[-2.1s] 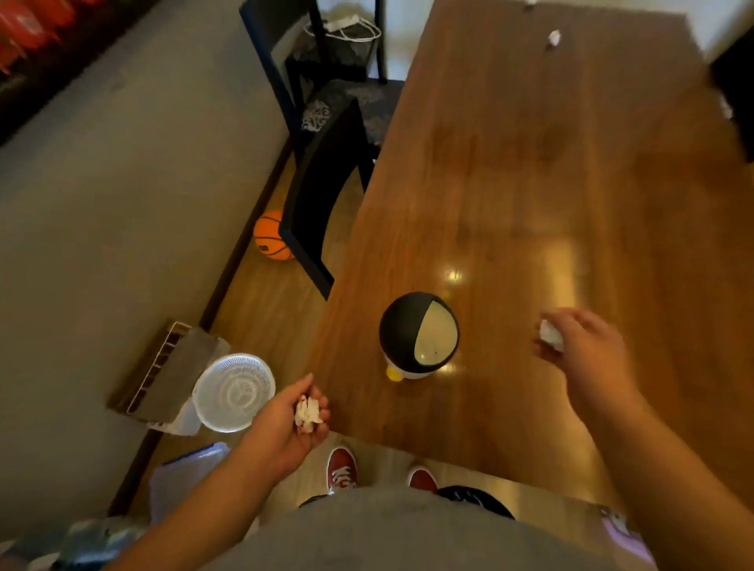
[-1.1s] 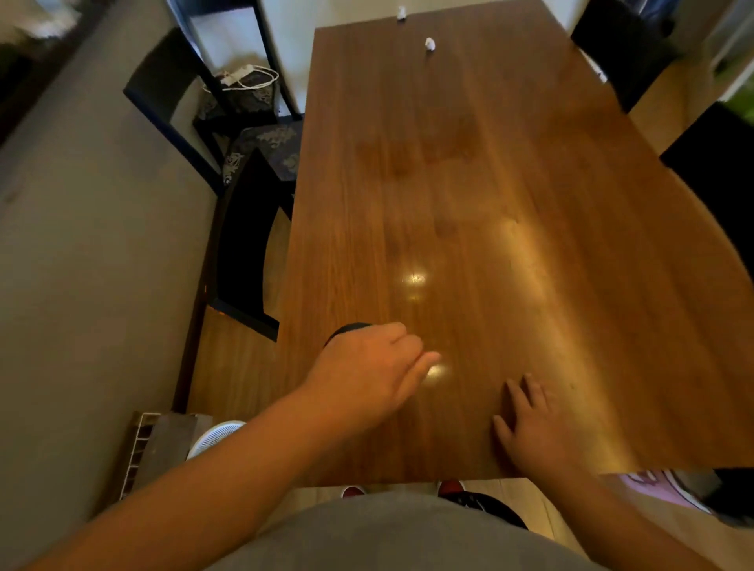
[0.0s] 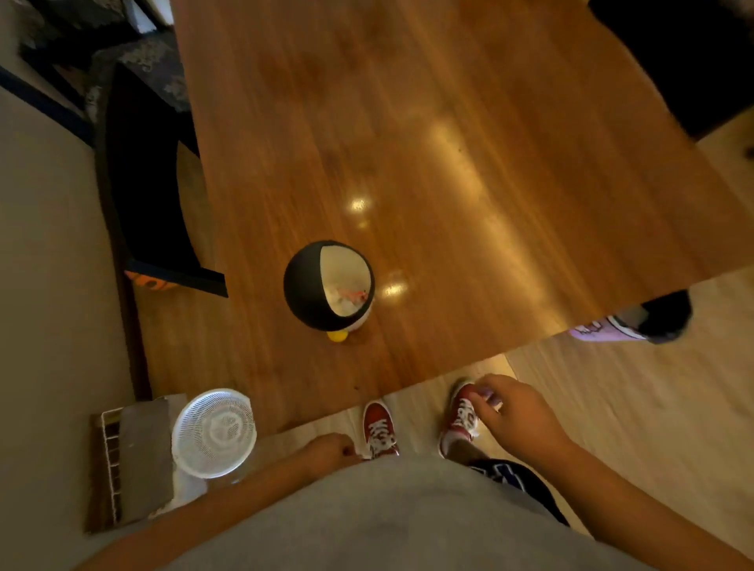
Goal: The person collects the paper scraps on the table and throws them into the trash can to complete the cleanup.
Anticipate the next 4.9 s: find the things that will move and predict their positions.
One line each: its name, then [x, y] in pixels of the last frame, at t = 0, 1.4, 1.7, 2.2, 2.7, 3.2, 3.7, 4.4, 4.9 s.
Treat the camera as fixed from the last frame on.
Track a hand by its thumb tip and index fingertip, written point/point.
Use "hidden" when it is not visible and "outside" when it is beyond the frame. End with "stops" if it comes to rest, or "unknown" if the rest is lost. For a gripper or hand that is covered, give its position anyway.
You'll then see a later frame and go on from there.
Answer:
left hand: [359, 453]/[351, 458] [647, 440]/[628, 444] [736, 373]/[732, 381] outside outside outside outside outside outside
right hand: [472, 396]/[470, 394] outside outside outside outside outside outside outside outside

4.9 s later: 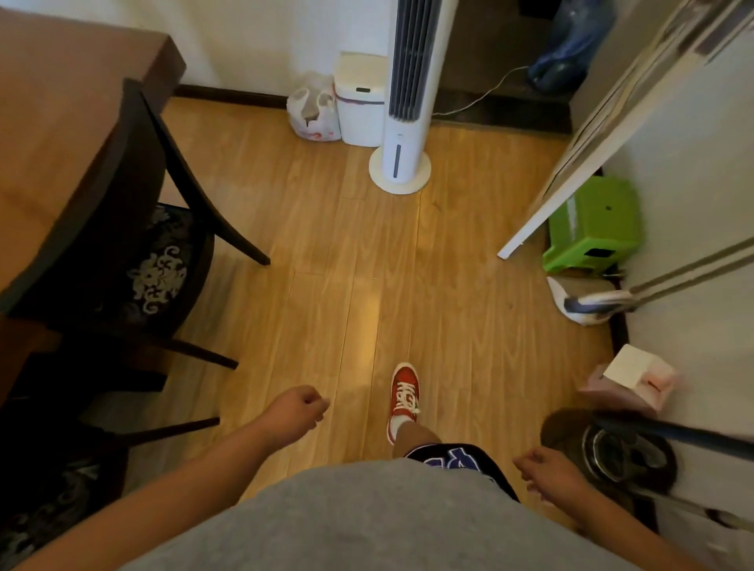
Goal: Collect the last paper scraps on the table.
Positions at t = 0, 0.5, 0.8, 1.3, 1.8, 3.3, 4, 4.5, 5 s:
crumpled white paper ball: hidden outside outside outside outside outside outside [3, 64] [56, 51]
crumpled white paper ball: hidden outside outside outside outside outside outside [62, 24] [114, 9]
left hand: [327, 399]/[321, 413] [284, 344]/[283, 358] [258, 288]/[257, 299] [223, 112]/[227, 120] [105, 31]/[104, 40] outside outside outside [8, 46]/[40, 44]
right hand: [517, 464]/[524, 477] [437, 257]/[445, 263] [377, 190]/[383, 193] [355, 123]/[365, 126] [151, 18]/[155, 28] outside outside [26, 10]/[36, 27] outside/[90, 14]

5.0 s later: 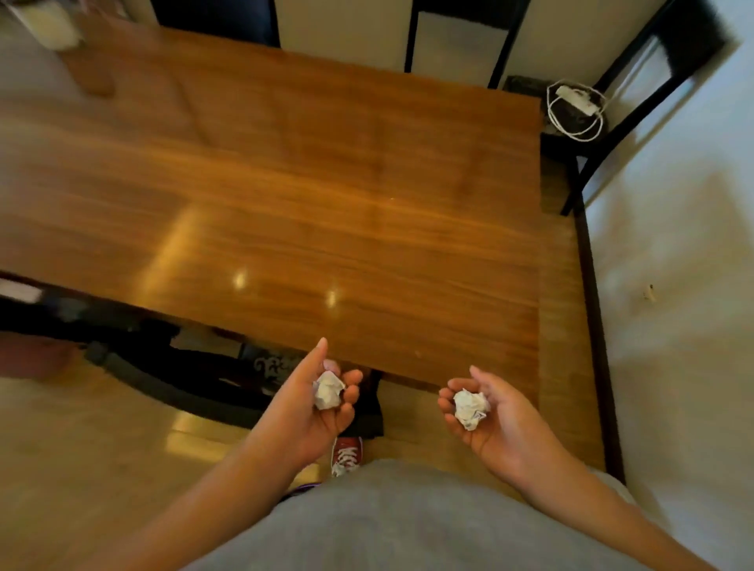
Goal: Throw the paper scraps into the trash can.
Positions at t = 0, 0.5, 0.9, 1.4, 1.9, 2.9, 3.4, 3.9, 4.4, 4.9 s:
crumpled white paper ball: [329, 391] outside outside outside outside outside outside outside outside outside
crumpled white paper ball: [470, 409] [393, 536] outside outside outside outside outside outside outside outside
left hand: [327, 341]/[338, 371] outside outside outside outside outside outside outside outside outside
right hand: [464, 369]/[445, 385] [364, 503]/[361, 527] outside outside outside outside outside outside outside outside

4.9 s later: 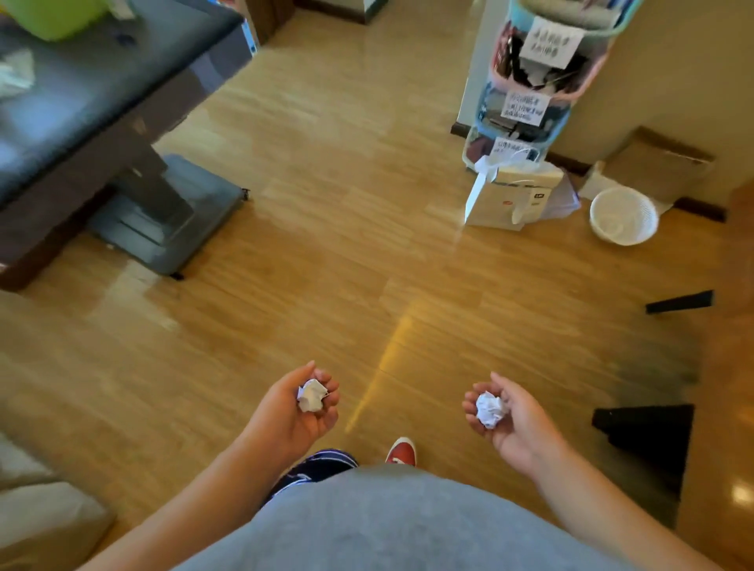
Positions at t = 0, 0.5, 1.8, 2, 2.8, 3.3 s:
crumpled white paper ball: [311, 396] [362, 229] [689, 116] [752, 107] outside outside
crumpled white paper ball: [491, 410] [501, 260] outside outside hidden hidden
left hand: [320, 366]/[324, 379] [372, 216]/[374, 220] [703, 117]/[707, 119] outside outside outside
right hand: [485, 375]/[476, 389] [503, 238]/[492, 243] outside outside outside outside

